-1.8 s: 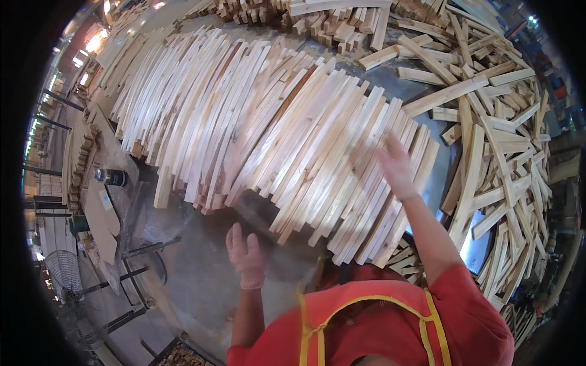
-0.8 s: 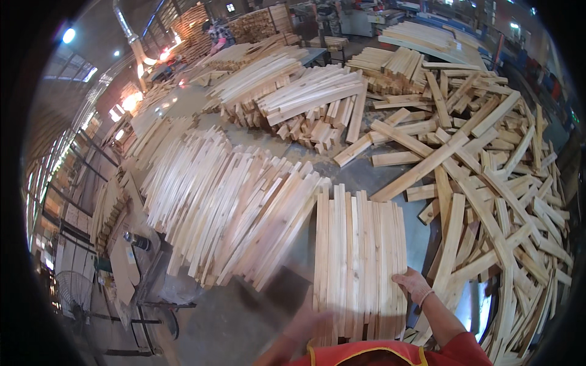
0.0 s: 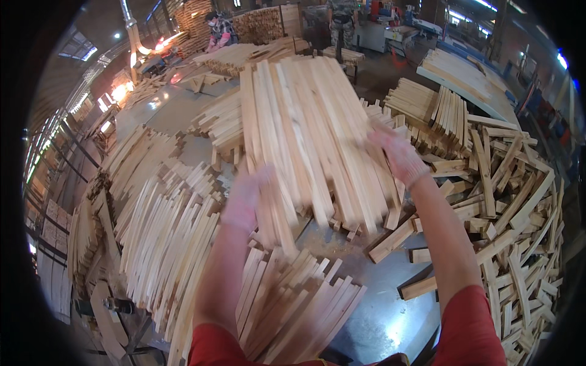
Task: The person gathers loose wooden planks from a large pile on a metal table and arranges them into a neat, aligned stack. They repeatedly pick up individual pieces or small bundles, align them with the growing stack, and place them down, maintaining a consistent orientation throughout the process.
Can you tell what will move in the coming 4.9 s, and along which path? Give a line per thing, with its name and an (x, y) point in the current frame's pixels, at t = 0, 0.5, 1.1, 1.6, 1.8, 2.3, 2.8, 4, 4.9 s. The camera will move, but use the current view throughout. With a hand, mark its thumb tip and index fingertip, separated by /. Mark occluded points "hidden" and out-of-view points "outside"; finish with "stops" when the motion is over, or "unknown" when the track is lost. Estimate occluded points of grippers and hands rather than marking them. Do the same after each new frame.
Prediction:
bundle of wooden planks: (311, 146) (287, 120) stops
wooden plank: (462, 263) (462, 263) (460, 259) (414, 328) (354, 345) (340, 351) (340, 351) hidden hidden
wooden plank: hidden hidden (477, 304) (433, 356) (363, 363) (339, 357) (339, 357) hidden hidden
wooden plank: hidden hidden (366, 344) (366, 344) (366, 344) (383, 352) (384, 346) (326, 338) hidden
wooden plank: hidden hidden (441, 351) (441, 351) (441, 351) (441, 351) (454, 359) outside (338, 359)
left hand: (272, 167)/(267, 157) (283, 245)/(268, 216) (407, 295)/(408, 264) outside/(355, 353) outside outside/(325, 360) outside outside outside
right hand: (374, 142)/(369, 125) (423, 263)/(427, 250) (462, 338)/(480, 317) (421, 357)/(430, 337) (353, 356)/(368, 342) outside outside outside outside

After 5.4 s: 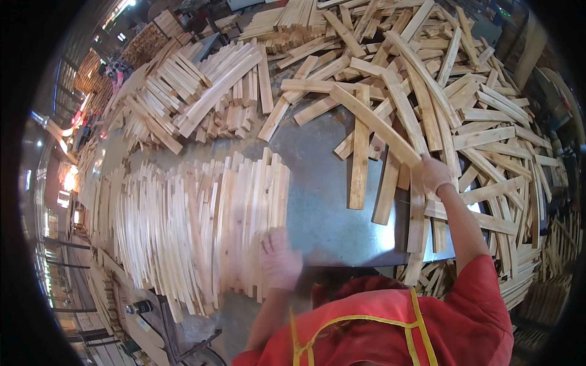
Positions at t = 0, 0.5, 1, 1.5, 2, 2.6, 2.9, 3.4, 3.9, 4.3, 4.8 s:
wooden plank: (279, 220) (278, 232) hidden hidden hidden hidden hidden hidden hidden hidden hidden
wooden plank: (376, 124) (314, 200) (281, 231) hidden hidden hidden hidden hidden hidden hidden hidden
wooden plank: (360, 148) (358, 148) (288, 235) (284, 231) hidden hidden hidden hidden hidden hidden hidden
wooden plank: hidden (412, 137) (412, 137) (419, 166) (353, 188) (298, 223) (290, 229) hidden hidden hidden hidden
wooden plank: hidden hidden (391, 177) (391, 177) (389, 169) (338, 217) (298, 233) (291, 230) hidden hidden hidden
wooden plank: hidden hidden hidden (406, 88) (406, 88) (406, 88) (406, 88) (342, 131) (294, 155) (295, 231) hidden
wooden plank: hidden hidden hidden hidden hidden hidden (413, 95) (413, 95) (413, 95) (313, 125) (305, 226)
left hand: (298, 252)/(283, 229) (327, 238)/(326, 230) (233, 280)/(219, 267) (278, 270)/(267, 250) (355, 237)/(354, 229) (305, 287)/(292, 276) (303, 265)/(285, 246) (295, 262)/(284, 246) (293, 262)/(285, 249) (295, 263)/(286, 248) (302, 258)/(289, 240)
right hand: (417, 175)/(425, 163) (359, 163)/(369, 157) (291, 258)/(295, 246) (415, 170)/(428, 151) (392, 153)/(389, 151) (337, 247)/(342, 242) (312, 227)/(314, 215) (321, 162)/(329, 159) (317, 201)/(311, 191) (352, 149)/(354, 125) (312, 265)/(315, 255)

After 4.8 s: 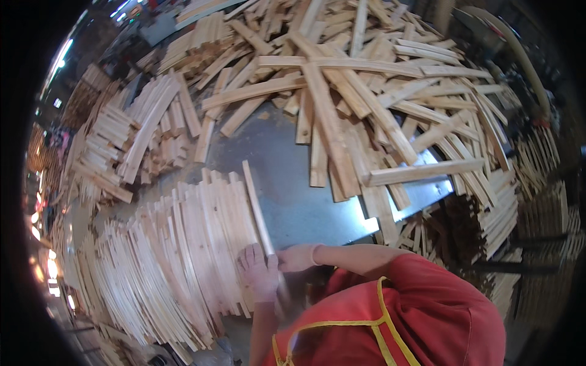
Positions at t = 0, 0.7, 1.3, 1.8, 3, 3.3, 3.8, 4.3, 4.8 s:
wooden plank: (425, 171) (376, 168) (264, 222) (264, 219) hidden hidden hidden hidden hidden
wooden plank: (330, 128) (330, 128) (312, 199) (274, 234) hidden hidden hidden hidden hidden
wooden plank: hidden hidden (357, 87) (352, 81) (279, 214) (276, 220) hidden hidden hidden
wooden plank: hidden hidden (330, 76) (330, 76) (318, 146) (283, 213) (279, 211) hidden hidden
wooden plank: hidden hidden (323, 135) (323, 135) (323, 135) (323, 135) (299, 204) (284, 211) hidden
wooden plank: hidden hidden hidden (359, 155) (359, 155) (359, 155) (359, 155) (356, 167) (299, 206)
wooden plank: hidden hidden (415, 110) (415, 110) (415, 110) (415, 110) (415, 110) (415, 110) (398, 136)
left hand: (272, 261)/(254, 247) (353, 226)/(338, 207) (280, 256)/(262, 247) (297, 256)/(275, 238) (291, 241)/(267, 231) (303, 247)/(280, 230) (306, 248)/(288, 231) (322, 243)/(302, 225) (307, 237)/(288, 223)
right hand: (283, 264)/(285, 254) (384, 180)/(390, 176) (310, 211)/(310, 186) (363, 127)/(369, 109) (325, 196)/(330, 166) (305, 193)/(303, 182) (316, 245)/(317, 220) (352, 202)/(359, 176) (388, 156)/(393, 134)

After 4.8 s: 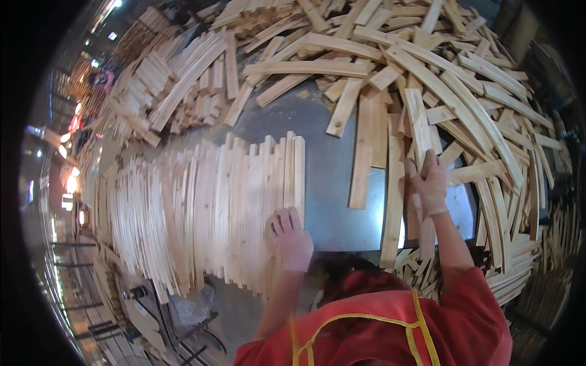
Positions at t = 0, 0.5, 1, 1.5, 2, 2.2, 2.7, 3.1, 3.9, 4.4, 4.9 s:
wooden plank: (423, 165) (269, 245) hidden hidden hidden hidden hidden hidden hidden hidden hidden
bundle of wooden planks: hidden hidden (317, 208) (315, 191) (318, 190) (304, 207) (281, 218) (283, 215) (269, 171) (138, 95) (132, 97)
left hand: (307, 229)/(291, 209) (262, 277)/(241, 274) (306, 289)/(307, 283) (302, 190)/(276, 188) (275, 207)/(249, 184) (272, 242)/(265, 223) (241, 289)/(238, 285) (264, 284)/(272, 284) (263, 245)/(233, 223) (124, 123)/(125, 115) (124, 136)/(129, 137)
right hand: (416, 174)/(430, 153) (318, 208)/(321, 199) (336, 189)/(346, 172) (321, 174)/(328, 167) (346, 178)/(341, 162) (338, 227)/(336, 212) (319, 224)/(325, 199) (321, 214)/(333, 191) (314, 188)/(315, 178) (158, 71)/(163, 62) (176, 57)/(181, 46)

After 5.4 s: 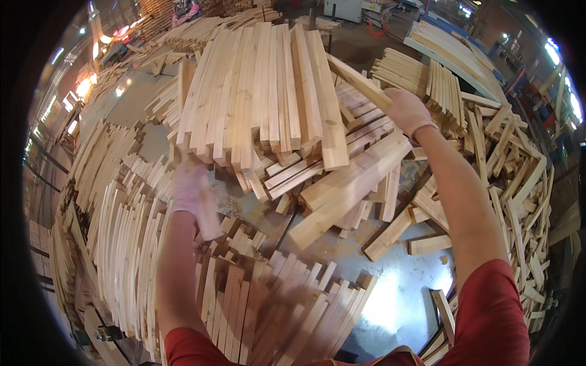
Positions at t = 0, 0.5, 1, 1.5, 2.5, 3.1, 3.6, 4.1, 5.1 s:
wooden plank: (201, 197) (392, 256) (440, 316) (318, 348) hidden hidden hidden hidden hidden
wooden plank: (366, 87) (464, 260) (423, 330) (332, 346) (332, 346) hidden hidden hidden hidden
wooden plank: hidden hidden (451, 360) (444, 333) (395, 352) (351, 361) (331, 346) hidden hidden
wooden plank: hidden hidden hidden hidden (466, 307) (363, 357) (336, 351) hidden hidden
wooden plank: hidden hidden hidden hidden outside outside outside (403, 355) (355, 353)
wooden plank: hidden hidden hidden hidden (457, 339) (457, 339) (457, 339) (457, 339) (436, 309)
left hand: (205, 165)/(203, 161) (375, 315)/(367, 280) (438, 338)/(434, 331) outside/(281, 355) outside/(376, 359) outside outside outside/(384, 357) outside
right hand: (388, 108)/(391, 106) (448, 318)/(444, 297) (420, 365)/(438, 340) (443, 346)/(458, 330) (468, 334)/(482, 321) outside/(357, 365) outside/(438, 353) (433, 345)/(448, 328) (429, 321)/(441, 303)

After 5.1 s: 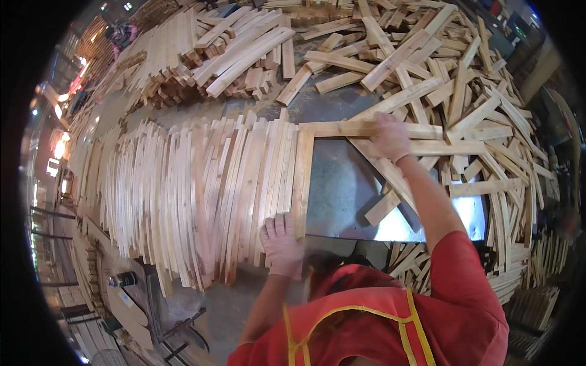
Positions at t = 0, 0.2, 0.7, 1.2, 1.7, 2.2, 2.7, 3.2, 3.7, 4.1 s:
wooden plank: (371, 130) (370, 141) (357, 192) (302, 185) hidden hidden hidden hidden hidden hidden
wooden plank: (389, 174) (389, 174) (389, 174) (382, 165) (366, 203) (307, 193) (307, 184) hidden hidden hidden
wooden plank: hidden hidden (440, 210) (440, 210) (405, 181) (355, 203) (317, 183) hidden hidden hidden
wooden plank: (394, 102) (394, 102) (394, 102) (394, 102) (394, 102) (394, 102) (392, 106) (331, 184) (330, 198) (330, 198)
wooden plank: hidden hidden hidden hidden hidden hidden (453, 120) (453, 120) (444, 148) (394, 178)
left hand: (304, 240)/(286, 212) (302, 241)/(288, 212) (299, 235)/(287, 213) (303, 241)/(291, 215) (363, 244)/(359, 236) (304, 242)/(296, 224) (309, 236)/(304, 214) (321, 215)/(311, 199) (260, 219)/(244, 194) (373, 216)/(352, 190)
right hand: (369, 142)/(371, 122) (394, 146)/(397, 134) (362, 205)/(362, 207) (414, 226)/(409, 201) (396, 200)/(396, 178) (347, 200)/(350, 184) (366, 115)/(368, 118) (321, 239)/(311, 225) (426, 168)/(431, 167) (427, 216)/(439, 194)

